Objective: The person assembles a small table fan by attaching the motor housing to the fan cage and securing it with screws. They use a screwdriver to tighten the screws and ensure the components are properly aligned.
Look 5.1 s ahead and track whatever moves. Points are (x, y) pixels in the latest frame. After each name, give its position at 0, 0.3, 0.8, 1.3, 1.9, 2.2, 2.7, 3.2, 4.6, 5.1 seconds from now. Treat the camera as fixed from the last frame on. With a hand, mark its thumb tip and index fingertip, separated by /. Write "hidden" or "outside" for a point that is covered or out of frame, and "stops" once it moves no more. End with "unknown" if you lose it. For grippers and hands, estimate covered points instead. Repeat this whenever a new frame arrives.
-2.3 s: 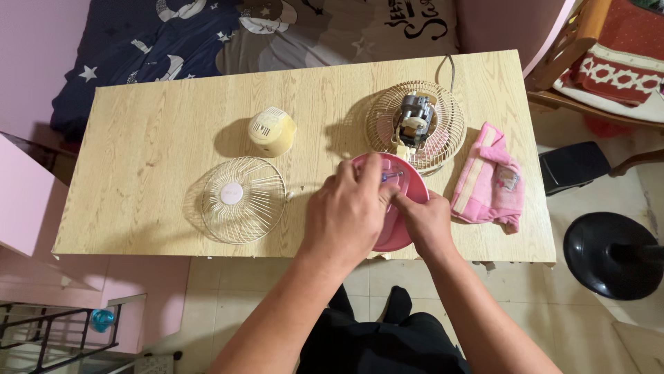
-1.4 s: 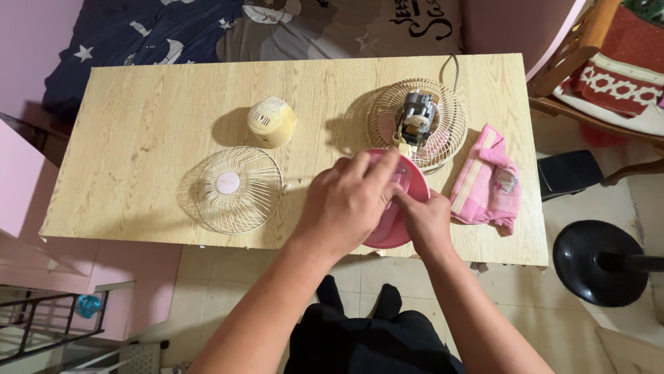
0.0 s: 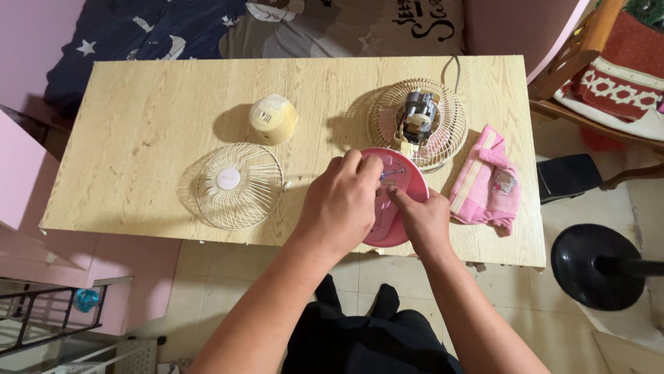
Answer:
left hand: (377, 184)/(372, 177) (376, 182)/(361, 189) (377, 173)/(364, 174) (397, 166)/(373, 150) (386, 172)/(365, 169) (386, 180)/(375, 183) (379, 176)/(361, 193) (399, 174)/(375, 175) (378, 182)/(366, 191) (374, 171)/(366, 190)

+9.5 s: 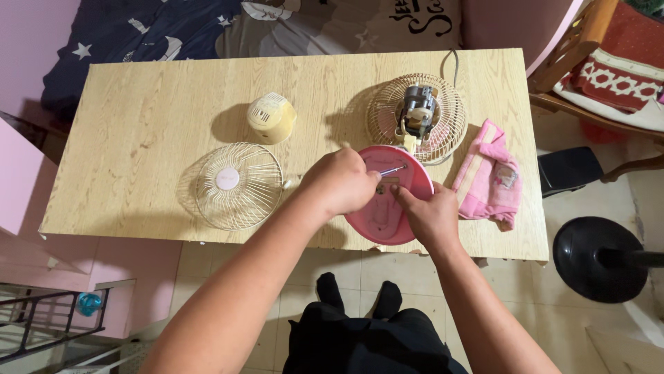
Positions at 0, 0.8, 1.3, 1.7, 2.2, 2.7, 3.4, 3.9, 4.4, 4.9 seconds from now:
table fan with pink round base: (395, 178) (398, 179) (398, 181) (399, 180) (398, 179) (398, 180) (399, 177) (406, 173) stops
blue-handled screwdriver: (382, 173) (385, 174) (384, 176) (391, 174) (385, 175) (386, 176) (369, 174) (307, 196) (314, 193) hidden
left hand: (380, 173)/(359, 183) (378, 184)/(370, 191) (380, 180)/(362, 187) (380, 188)/(373, 188) (380, 184)/(365, 195) (384, 178)/(367, 184) (375, 178)/(361, 182) (305, 209)/(302, 204) (319, 207)/(311, 202) (336, 189)/(340, 186)
right hand: (395, 188)/(401, 186) (396, 189)/(404, 188) (396, 191)/(402, 189) (398, 189)/(405, 188) (396, 190)/(404, 188) (398, 190)/(404, 188) (404, 185)/(407, 182) (424, 183)/(423, 180) stops

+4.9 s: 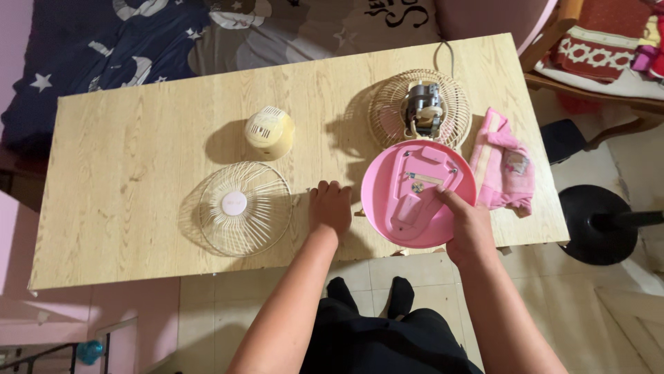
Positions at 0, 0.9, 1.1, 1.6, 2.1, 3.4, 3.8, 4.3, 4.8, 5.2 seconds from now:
left hand: (344, 199)/(347, 194) (339, 203)/(336, 202) (370, 224)/(370, 223) (396, 243)/(395, 238) (402, 241)/(397, 235) (404, 234)/(400, 236) (402, 235)/(397, 238) (397, 232)/(391, 236) (398, 227)/(395, 228) (398, 227)/(394, 224)
right hand: (442, 189)/(441, 182) (436, 193)/(432, 187) (435, 192)/(432, 185) (437, 189)/(432, 184) (440, 189)/(434, 185) (442, 188)/(437, 183) (440, 193)/(434, 187) (434, 218)/(415, 206) (413, 223)/(410, 213) (412, 220)/(411, 212)

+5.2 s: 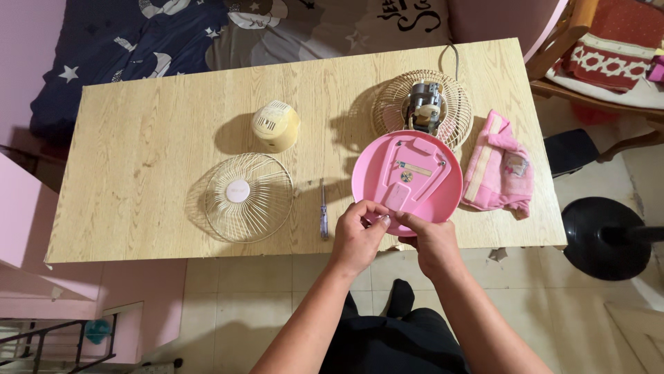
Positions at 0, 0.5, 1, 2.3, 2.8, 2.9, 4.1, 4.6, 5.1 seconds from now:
blue-handled screwdriver: (324, 210) (324, 210) (322, 207) (367, 254) (369, 252) (370, 251) (381, 243) (384, 234) (380, 231)
left hand: (388, 218)/(385, 215) (387, 219)/(383, 216) (327, 216)/(310, 210) (360, 266)/(358, 256) (362, 262)/(360, 250) (365, 263)/(360, 251) (380, 258)/(373, 255) (375, 258)/(377, 241) (374, 236)/(375, 225)

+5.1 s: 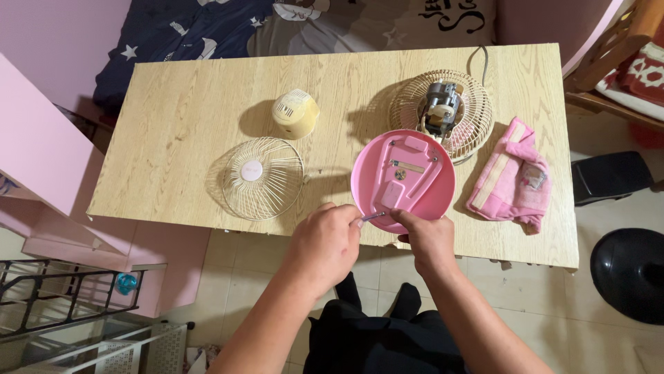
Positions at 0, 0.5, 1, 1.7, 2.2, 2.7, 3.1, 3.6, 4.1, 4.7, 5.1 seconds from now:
blue-handled screwdriver: (363, 219) (368, 217) (373, 217) (382, 215) hidden hidden hidden (374, 220) (374, 218) (379, 221) hidden
left hand: (357, 224)/(361, 214) (361, 218)/(359, 220) (376, 224)/(371, 211) (375, 213)/(356, 225) (382, 223)/(357, 226) (371, 227)/(368, 223) (362, 233)/(360, 234) (364, 221)/(359, 223) (372, 219)/(355, 224) (373, 224)/(363, 227) (363, 240)/(361, 239)

